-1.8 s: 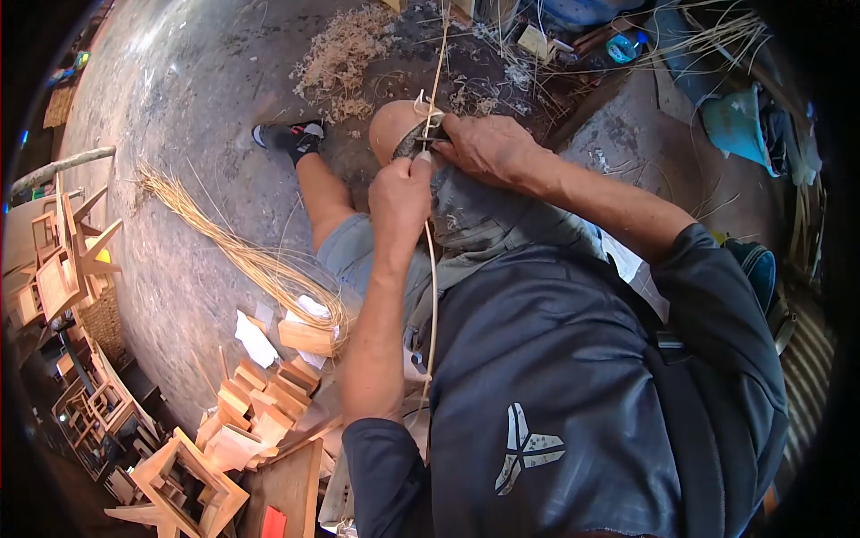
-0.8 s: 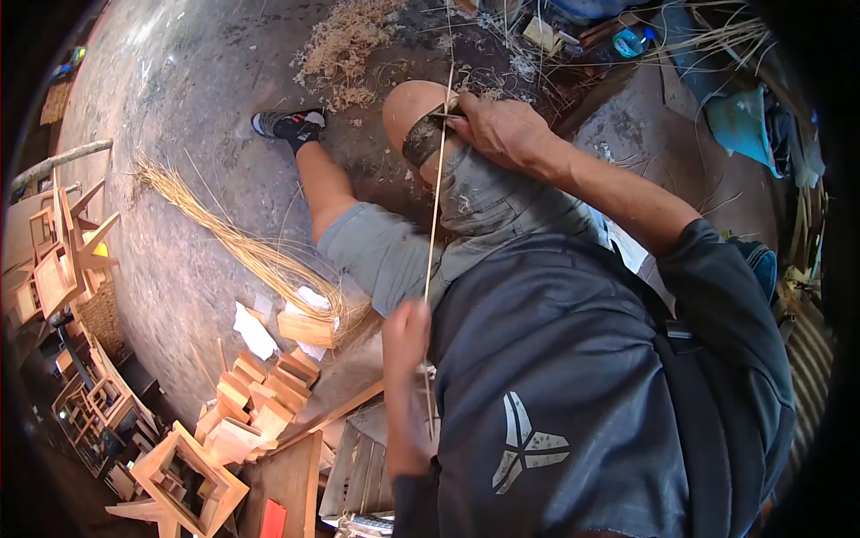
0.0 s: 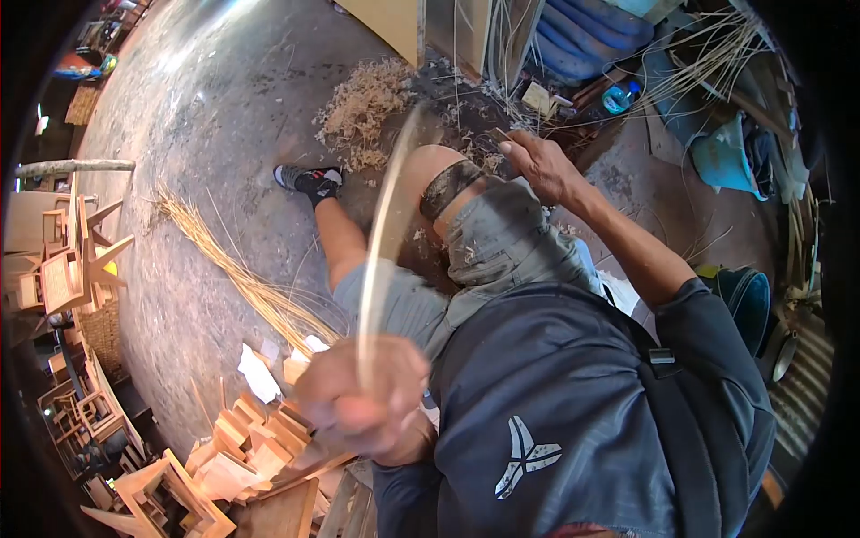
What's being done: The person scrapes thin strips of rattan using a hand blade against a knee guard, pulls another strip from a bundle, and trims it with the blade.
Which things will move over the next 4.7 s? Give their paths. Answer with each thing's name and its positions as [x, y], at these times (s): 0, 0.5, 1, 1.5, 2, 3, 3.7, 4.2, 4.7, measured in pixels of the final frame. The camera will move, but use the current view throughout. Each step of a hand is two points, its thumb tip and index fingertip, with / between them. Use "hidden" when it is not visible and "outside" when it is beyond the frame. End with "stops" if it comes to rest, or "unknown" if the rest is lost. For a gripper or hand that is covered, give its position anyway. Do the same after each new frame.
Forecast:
thin rattan strip: [372, 276] [452, 214] [444, 327] [305, 387] [212, 388] [271, 242] [310, 124] [245, 145] [193, 168]
knife with wooden handle: [511, 141] [473, 170] [467, 169] [336, 316] [220, 255] [300, 69] hidden hidden [293, 58]
left hand: [334, 381]/[367, 377] [451, 194]/[455, 217] [406, 427]/[407, 437] [185, 251]/[194, 233] [210, 386]/[208, 381] [367, 388]/[324, 344] [355, 404]/[364, 405] unknown
right hand: [506, 144]/[511, 150] [474, 180]/[482, 170] [470, 179]/[485, 177] [277, 249]/[293, 319] [118, 254]/[156, 273] [193, 89]/[198, 112] outside unknown

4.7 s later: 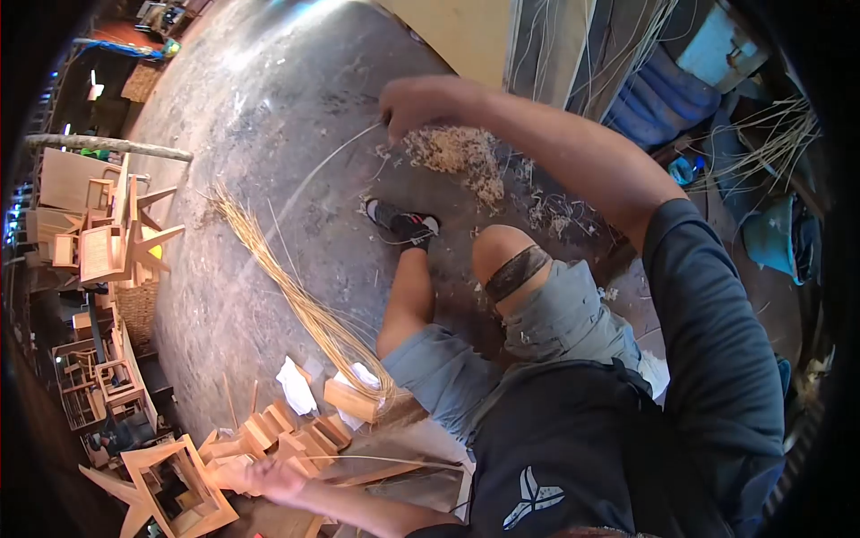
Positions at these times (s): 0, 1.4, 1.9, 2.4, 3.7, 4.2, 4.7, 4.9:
thin rattan strip: [275, 222] [422, 300] [453, 304] [483, 308] [499, 317] [494, 347] [504, 319] [500, 326]
knife with wooden handle: [387, 117] [414, 214] hidden hidden [535, 255] [519, 293] [528, 281] [519, 289]
left hand: [246, 470]/[247, 468] [434, 400]/[444, 396] unknown
right hand: [390, 136]/[392, 129] [409, 234]/[411, 229] unknown

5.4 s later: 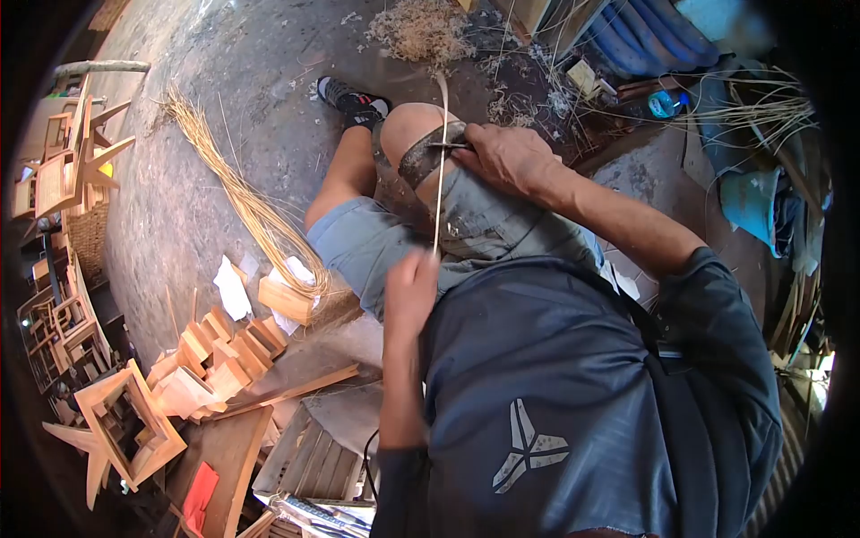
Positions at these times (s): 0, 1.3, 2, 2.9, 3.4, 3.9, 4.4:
thin rattan strip: [439, 202] [424, 229] [420, 247] [433, 192] [412, 231] [426, 187] [434, 222]
knife with wooden handle: [460, 145] [455, 146] [456, 139] [458, 144] [450, 143] [455, 141] [480, 108]
left hand: [431, 258]/[426, 277] [387, 289]/[380, 288] [397, 386]/[397, 405] [427, 217]/[420, 230] [365, 317]/[361, 318] [420, 208]/[409, 223] [368, 382]/[377, 390]
right hand: [461, 155]/[478, 144] [456, 158]/[472, 146] [458, 147]/[476, 138] [459, 149]/[475, 140] [452, 155]/[468, 142] [457, 153]/[475, 143] [476, 115]/[492, 117]

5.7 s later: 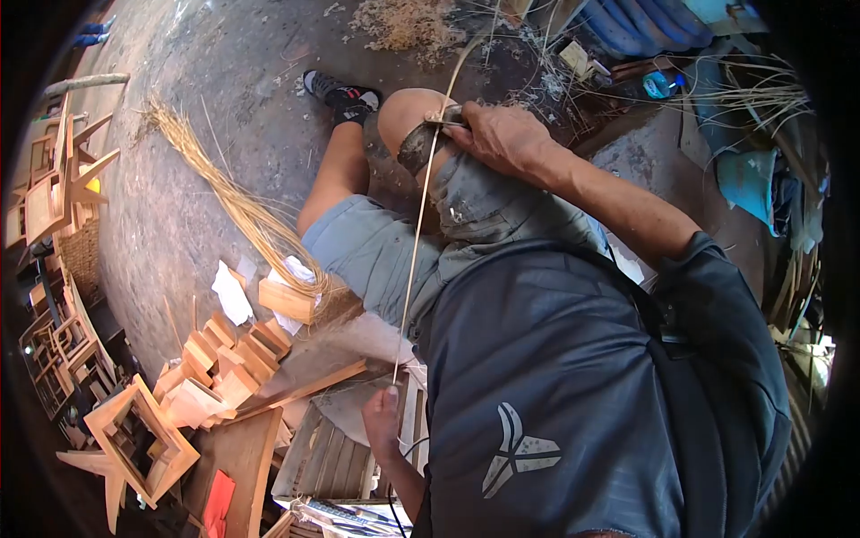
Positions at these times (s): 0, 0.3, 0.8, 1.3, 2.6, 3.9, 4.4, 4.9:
thin rattan strip: [417, 242] [416, 219] [424, 221] [438, 160] [410, 227] [445, 142] [422, 242] [451, 132]
knife with wooden handle: [454, 124] [449, 130] [461, 127] [475, 80] [464, 90] [462, 126] [461, 123] [480, 101]
left hand: [392, 389]/[394, 399] [364, 260]/[365, 258] [411, 292]/[403, 310] [438, 169]/[441, 182] [405, 335]/[411, 341] [445, 145]/[429, 167] [394, 388]/[396, 403] [449, 140]/[442, 162]
right hand: [453, 132]/[476, 125] [449, 142]/[472, 130] [458, 132]/[480, 126] [474, 89]/[491, 94] [465, 98]/[481, 102] [460, 140]/[483, 129] [459, 130]/[480, 124] [475, 112]/[493, 106]

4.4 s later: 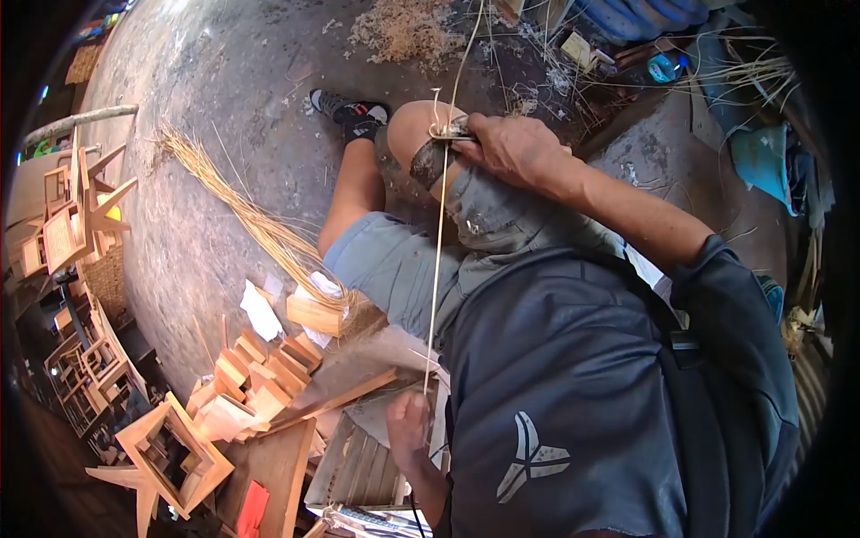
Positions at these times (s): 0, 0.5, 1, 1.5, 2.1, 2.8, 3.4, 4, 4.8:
thin rattan strip: [438, 256] [453, 147] [434, 254] [449, 165] [442, 228] [434, 237] [445, 166] [445, 208] [440, 169]
knife with wooden handle: [464, 136] [479, 111] [453, 147] [467, 147] [466, 140] [466, 134] [456, 146] [481, 67] [458, 107]
left hand: [418, 399]/[421, 413] [451, 155]/[448, 178] [428, 382]/[423, 380] [453, 172]/[442, 191] [437, 311]/[429, 330] [403, 382]/[408, 393] [448, 173]/[436, 193] [443, 277]/[454, 289] [435, 229]/[439, 230]
right hand: [461, 143]/[482, 135] [474, 125]/[493, 115] [452, 156]/[470, 143] [469, 158]/[489, 143] [464, 148]/[486, 138] [464, 144]/[482, 135] [463, 153]/[480, 139] [478, 78]/[495, 92] [458, 114]/[476, 107]

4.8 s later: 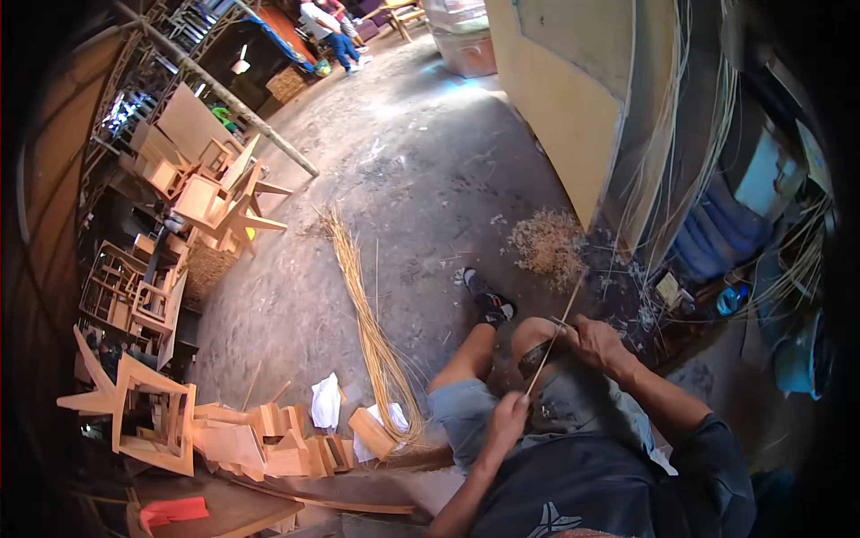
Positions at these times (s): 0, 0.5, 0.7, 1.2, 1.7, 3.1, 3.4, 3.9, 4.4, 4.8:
thin rattan strip: [542, 363] [527, 394] [518, 414] [552, 363] [552, 352] [560, 360] [559, 369] [555, 373] [562, 377] [558, 369]
knife with wooden handle: [567, 327] [562, 344] [571, 336] [566, 342] [567, 341] [578, 403] [595, 405] [576, 419] [650, 281] [574, 419]
left hand: [523, 399]/[524, 402] [488, 465]/[492, 468] [418, 536]/outside [548, 360]/[546, 370] [551, 353]/[547, 370] [534, 414]/[537, 424] [527, 427]/[530, 437] [524, 432]/[528, 440] [487, 465]/[491, 473] [533, 413]/[537, 420]
right hand: [566, 331]/[577, 330] [560, 349]/[570, 346] [569, 343]/[581, 340] [566, 346]/[577, 339] [566, 346]/[577, 339] [556, 398]/[557, 398] [555, 377]/[562, 384] [541, 406]/[541, 408] [627, 256]/[631, 270] [542, 410]/[543, 407]

